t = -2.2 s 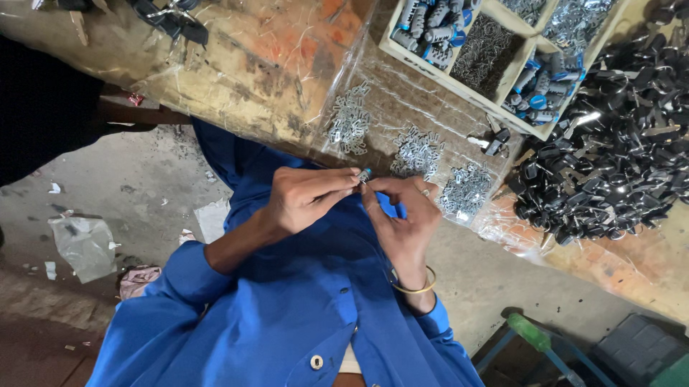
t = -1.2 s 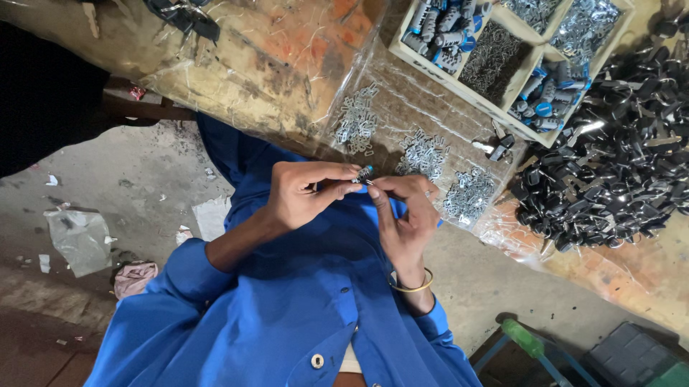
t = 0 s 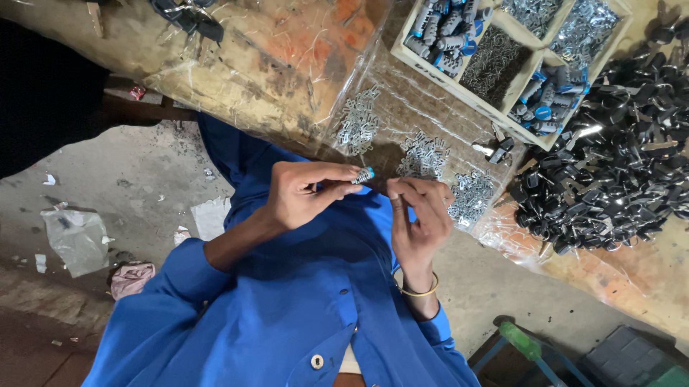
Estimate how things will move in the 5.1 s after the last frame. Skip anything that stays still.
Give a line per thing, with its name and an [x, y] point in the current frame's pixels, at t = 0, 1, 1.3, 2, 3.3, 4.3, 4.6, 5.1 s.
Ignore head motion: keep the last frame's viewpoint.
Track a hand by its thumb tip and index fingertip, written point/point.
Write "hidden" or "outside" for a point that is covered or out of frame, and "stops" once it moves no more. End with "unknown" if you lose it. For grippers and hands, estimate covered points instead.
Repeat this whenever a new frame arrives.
grey lock cylinder with blue cap: [363, 175] [375, 183] [376, 185] [390, 198] [385, 237] hidden hidden hidden
black-headed keys on a ring: [497, 149] [497, 149] [497, 149] [548, 168] [423, 246] hidden hidden hidden
black-headed keys on a ring: hidden hidden hidden hidden hidden [573, 199] [521, 195] [510, 144]
left hand: [351, 186]/[353, 169] [358, 198]/[363, 184] [360, 198]/[365, 190] [390, 204]/[395, 182] [376, 231]/[386, 213] [507, 130]/[521, 112] [521, 116]/[530, 105] [537, 72]/[557, 62]
right hand: [388, 188]/[394, 186] [376, 199]/[393, 198] [373, 199]/[394, 192] [527, 180]/[543, 175] [417, 251]/[414, 247] [572, 194]/[578, 194] [519, 192]/[529, 206] [501, 148]/[510, 139]

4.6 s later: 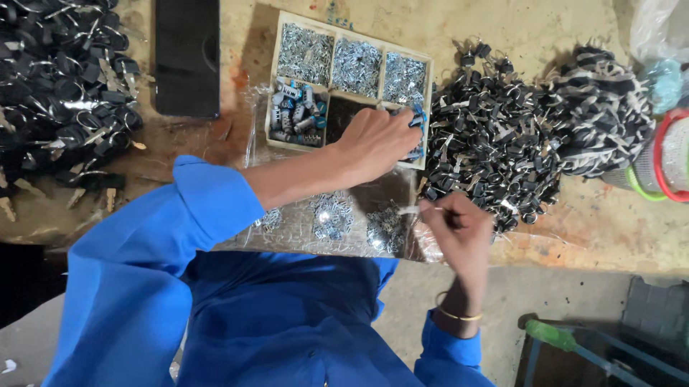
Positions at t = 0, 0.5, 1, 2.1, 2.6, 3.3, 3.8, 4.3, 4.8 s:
grey lock cylinder with blue cap: hidden [372, 112] [332, 115] [343, 127] stops
black-headed keys on a ring: [428, 210] [392, 176] hidden hidden hidden hidden hidden hidden hidden
left hand: [397, 150]/[399, 140] [374, 123]/[385, 112] [336, 122]/[334, 101] [342, 138]/[338, 121] stops
right hand: [425, 208]/[439, 215] [388, 181]/[392, 172] [357, 134]/[362, 131] [361, 128]/[355, 119] [354, 125]/[351, 116] [354, 131]/[350, 121] [350, 133]/[347, 123] [358, 133]/[360, 119] [357, 135]/[354, 123]

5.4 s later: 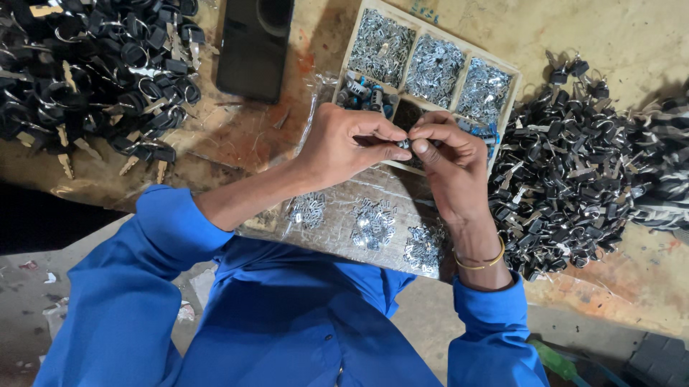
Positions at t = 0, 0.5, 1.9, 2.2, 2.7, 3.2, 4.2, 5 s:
right hand: [415, 149]/[416, 136] [407, 149]/[407, 137] [416, 137]/[422, 133] [417, 147]/[418, 138] [422, 144]/[424, 137] [423, 149]/[428, 142] [426, 137]/[422, 132] [427, 137]/[425, 127]

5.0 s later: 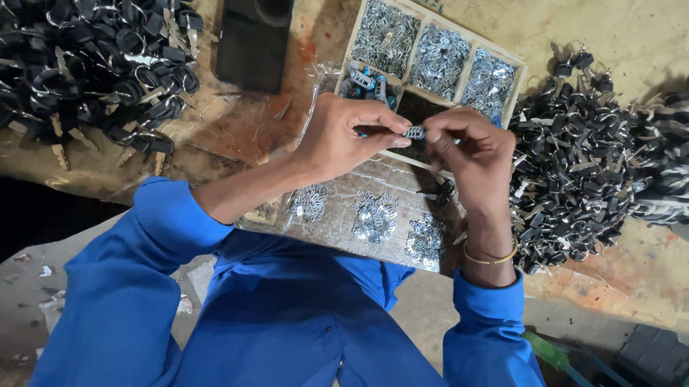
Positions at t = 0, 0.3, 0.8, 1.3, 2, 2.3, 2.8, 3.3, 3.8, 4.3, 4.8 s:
grey lock cylinder with blue cap: [413, 132] [412, 129] [405, 128] [298, 211] [342, 245] [344, 245] [351, 252] [349, 248] [352, 248] [356, 256] [351, 248]
left hand: [401, 140]/[402, 127] [399, 137]/[400, 125] [393, 138]/[390, 122] [291, 220]/[282, 204] [337, 255]/[334, 240] [336, 256]/[335, 243] [343, 262]/[341, 250] [342, 258]/[339, 244] [343, 259]/[342, 245] [349, 267]/[346, 253] [345, 260]/[341, 248]
right hand: [431, 129]/[429, 119] [448, 143]/[452, 125] [424, 210]/[428, 200] [317, 253]/[332, 225] [369, 247]/[372, 247] [355, 254]/[374, 247] [394, 246]/[399, 233] [383, 267]/[387, 265] [361, 259]/[370, 252] [396, 257]/[408, 242] [379, 271]/[381, 267]

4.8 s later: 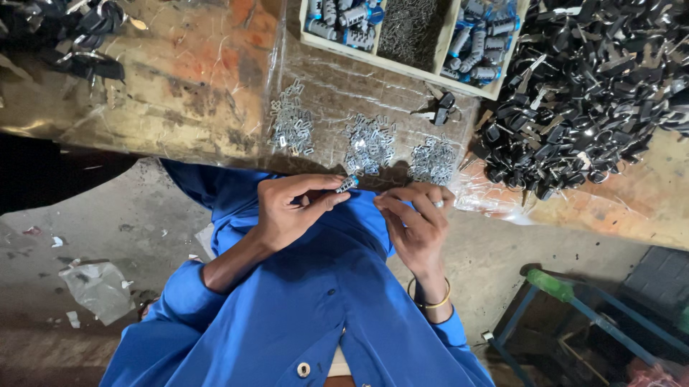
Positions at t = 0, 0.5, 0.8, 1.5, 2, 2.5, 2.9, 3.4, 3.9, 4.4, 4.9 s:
left hand: [341, 197]/[336, 184] [337, 201]/[341, 190] [342, 201]/[337, 189] [338, 198]/[332, 183] [338, 197]/[334, 183] [342, 195]/[336, 182] [340, 206]/[340, 198] [335, 200]/[330, 185] [340, 194]/[337, 180] [345, 207]/[343, 195] [339, 198]/[333, 184]
right hand: [378, 205]/[380, 200] [356, 200]/[366, 188] [402, 184]/[410, 174] [399, 186]/[414, 177] [392, 192]/[402, 178] [366, 200]/[369, 193] [354, 204]/[368, 199] [371, 190]/[375, 184] [356, 195]/[354, 186] [365, 201]/[372, 190] [387, 204]/[384, 198]

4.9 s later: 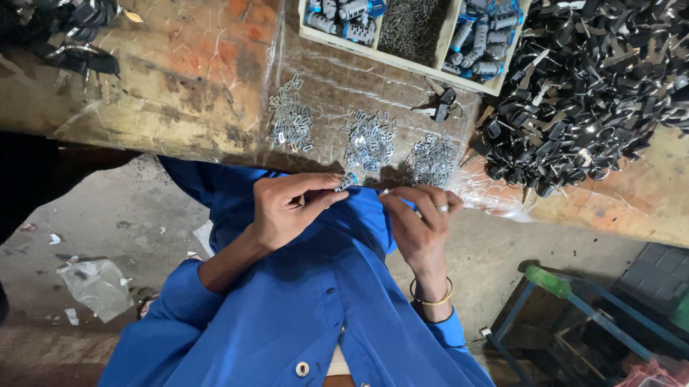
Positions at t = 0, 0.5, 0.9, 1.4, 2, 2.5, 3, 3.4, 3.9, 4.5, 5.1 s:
grey lock cylinder with blue cap: [346, 183] [351, 182] [353, 197] [342, 195] [343, 188] hidden hidden hidden hidden hidden hidden
black-headed keys on a ring: [441, 104] [441, 104] [441, 104] [462, 120] [367, 185] hidden hidden hidden hidden hidden hidden
black-headed keys on a ring: hidden hidden hidden hidden hidden hidden hidden [554, 142] [453, 102] [441, 112] hidden
left hand: [339, 195]/[333, 181] [336, 195]/[340, 184] [344, 213]/[351, 206] [342, 203]/[337, 186] [341, 199]/[337, 183] [348, 231]/[351, 211] [371, 140]/[370, 126] [446, 73]/[430, 65] [491, 64]/[488, 47] [400, 18]/outside [403, 12]/outside
right hand: [387, 201]/[384, 195] [355, 198]/[369, 193] [350, 213]/[363, 198] [449, 131]/[465, 128] [353, 197]/[356, 181] [574, 115]/[601, 102] [503, 153]/[529, 138] [547, 143]/[558, 136] [445, 119]/[447, 100] [445, 60]/[447, 39] [421, 21]/[431, 12]

